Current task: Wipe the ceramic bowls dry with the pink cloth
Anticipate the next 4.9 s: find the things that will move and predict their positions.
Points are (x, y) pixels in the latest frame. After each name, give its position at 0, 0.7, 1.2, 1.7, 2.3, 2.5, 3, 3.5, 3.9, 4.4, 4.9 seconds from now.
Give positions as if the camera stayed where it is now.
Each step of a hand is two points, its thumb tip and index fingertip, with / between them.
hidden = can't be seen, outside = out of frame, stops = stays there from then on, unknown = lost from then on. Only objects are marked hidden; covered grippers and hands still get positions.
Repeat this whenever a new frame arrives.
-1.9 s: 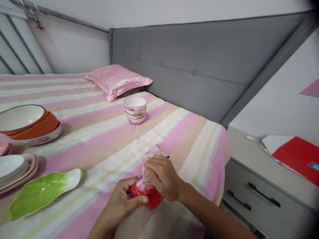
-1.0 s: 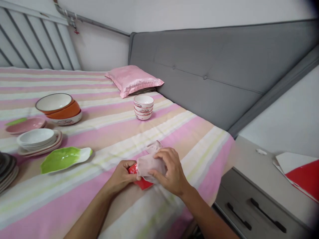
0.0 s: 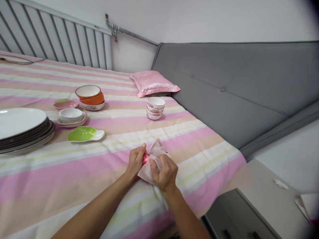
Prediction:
red floral ceramic bowl: (148, 160) (146, 163) (147, 164) (154, 157) (156, 159) (156, 161) (158, 157) (164, 155) (158, 150) stops
pink cloth: (153, 161) (152, 166) (153, 161) (160, 161) (160, 160) (159, 157) (160, 157) (169, 166) (162, 162) (159, 161) (159, 161)
left hand: (146, 144)/(143, 158) (144, 145)/(140, 160) (145, 145)/(141, 159) (155, 155)/(153, 145) (164, 178)/(153, 145) (164, 181)/(154, 145) (163, 172)/(165, 152) (166, 174)/(160, 146) (157, 163)/(155, 145) (156, 162)/(155, 143) (159, 164)/(152, 140)
right hand: (152, 160)/(155, 164) (159, 163)/(154, 156) (141, 172)/(150, 155) (160, 153)/(163, 157) (163, 154)/(163, 158) (162, 154)/(162, 159) (164, 155)/(161, 161) (180, 152)/(174, 162) (170, 157)/(164, 151) (161, 160)/(162, 155) (160, 160)/(164, 158)

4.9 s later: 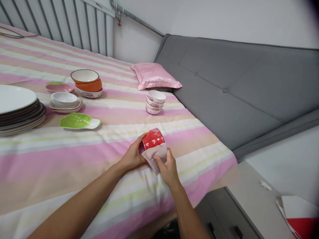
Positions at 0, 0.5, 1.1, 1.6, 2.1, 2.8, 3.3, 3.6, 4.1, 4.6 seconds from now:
pink cloth: (155, 155) (156, 155) (157, 154) (156, 152) (155, 152) (160, 150) stops
left hand: (154, 158)/(150, 134) (151, 155)/(150, 133) (150, 155)/(154, 138) (154, 160)/(151, 135) (151, 151)/(152, 144) (151, 156)/(152, 135) (154, 157)/(151, 135) (153, 154)/(151, 139) (151, 147)/(151, 143) (151, 155)/(151, 135)
right hand: (156, 155)/(160, 153) (156, 155)/(160, 152) (157, 153)/(162, 153) (155, 153)/(161, 153) (156, 151)/(160, 152) (160, 150)/(163, 150) stops

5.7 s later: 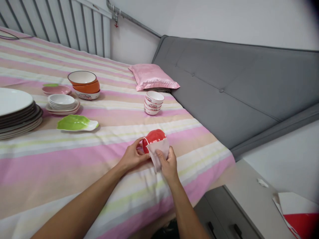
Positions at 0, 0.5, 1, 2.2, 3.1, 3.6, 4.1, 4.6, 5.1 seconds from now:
left hand: (152, 154)/(147, 138) (149, 147)/(145, 148) (148, 147)/(146, 146) (147, 146)/(146, 139) (147, 145)/(145, 139) (147, 145)/(145, 140) (147, 144)/(145, 140) (150, 151)/(146, 136) (150, 154)/(151, 136)

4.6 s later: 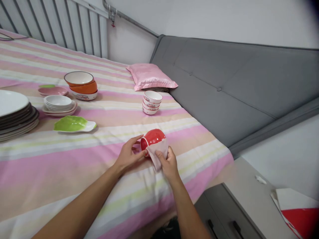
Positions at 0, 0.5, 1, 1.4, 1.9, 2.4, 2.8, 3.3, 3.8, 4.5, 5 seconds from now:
pink cloth: (158, 150) (159, 150) (158, 150) (157, 150) (155, 149) (153, 151) (151, 152) (163, 148) (160, 150) (157, 150) (155, 150)
left hand: (148, 150)/(144, 136) (148, 154)/(149, 136) (148, 152)/(149, 137) (149, 155)/(146, 136) (148, 151)/(142, 139) (145, 143)/(142, 142) (143, 141)/(142, 144) (148, 149)/(150, 147) (150, 158)/(149, 135) (148, 155)/(147, 136) (149, 153)/(143, 137)
right hand: (158, 151)/(160, 150) (160, 150)/(161, 149) (158, 151)/(161, 150) (158, 151)/(160, 150) (155, 152)/(158, 150) (152, 154)/(154, 149) (150, 156)/(153, 148) (161, 150)/(163, 145) (160, 152)/(161, 146) (156, 154)/(158, 150) (154, 155)/(156, 148)

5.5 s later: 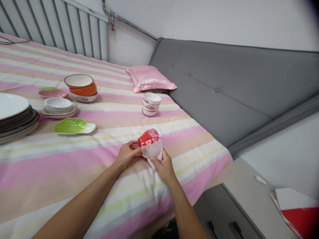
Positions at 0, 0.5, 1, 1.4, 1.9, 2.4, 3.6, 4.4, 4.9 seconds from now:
red floral ceramic bowl: (150, 142) (149, 142) (148, 143) (148, 144) (147, 144) (143, 146) (137, 144) (146, 139) (148, 143)
pink cloth: (153, 151) (151, 152) (149, 153) (149, 155) (149, 156) (154, 150) (149, 151) (165, 149) (176, 158)
left hand: (145, 147)/(143, 143) (142, 141)/(143, 146) (140, 139)/(144, 148) (140, 140)/(145, 146) (140, 140)/(144, 147) (138, 140)/(143, 144) (132, 142)/(132, 143) (140, 143)/(139, 135) (149, 157)/(141, 135)
right hand: (151, 157)/(154, 148) (151, 158)/(153, 148) (150, 159)/(151, 148) (148, 160)/(148, 152) (147, 161)/(147, 151) (141, 160)/(145, 153) (147, 164)/(143, 153) (169, 149)/(168, 143) (181, 166)/(179, 151)

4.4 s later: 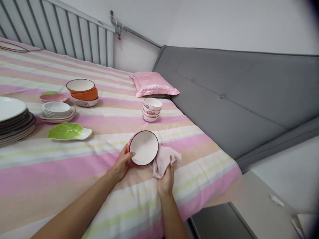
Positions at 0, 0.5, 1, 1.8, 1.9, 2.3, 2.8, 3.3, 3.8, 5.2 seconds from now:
red floral ceramic bowl: (144, 147) (145, 154) (137, 166) (147, 165) (143, 160) (127, 141) (130, 143) (132, 146) (136, 156) (137, 153)
pink cloth: (164, 159) (176, 173) (147, 146) (145, 133) (143, 139) (138, 163) (127, 178) (135, 165) (146, 163) (154, 160)
left hand: (136, 152)/(137, 142) (145, 170)/(138, 144) (145, 172)/(142, 154) (146, 190)/(129, 152) (142, 183)/(125, 149) (137, 159)/(116, 141) (133, 159)/(120, 143) (124, 159)/(124, 140) (133, 158)/(136, 147) (132, 147)/(138, 145)
right hand: (169, 160)/(169, 152) (181, 185)/(180, 165) (143, 156)/(143, 141) (152, 134)/(152, 136) unknown

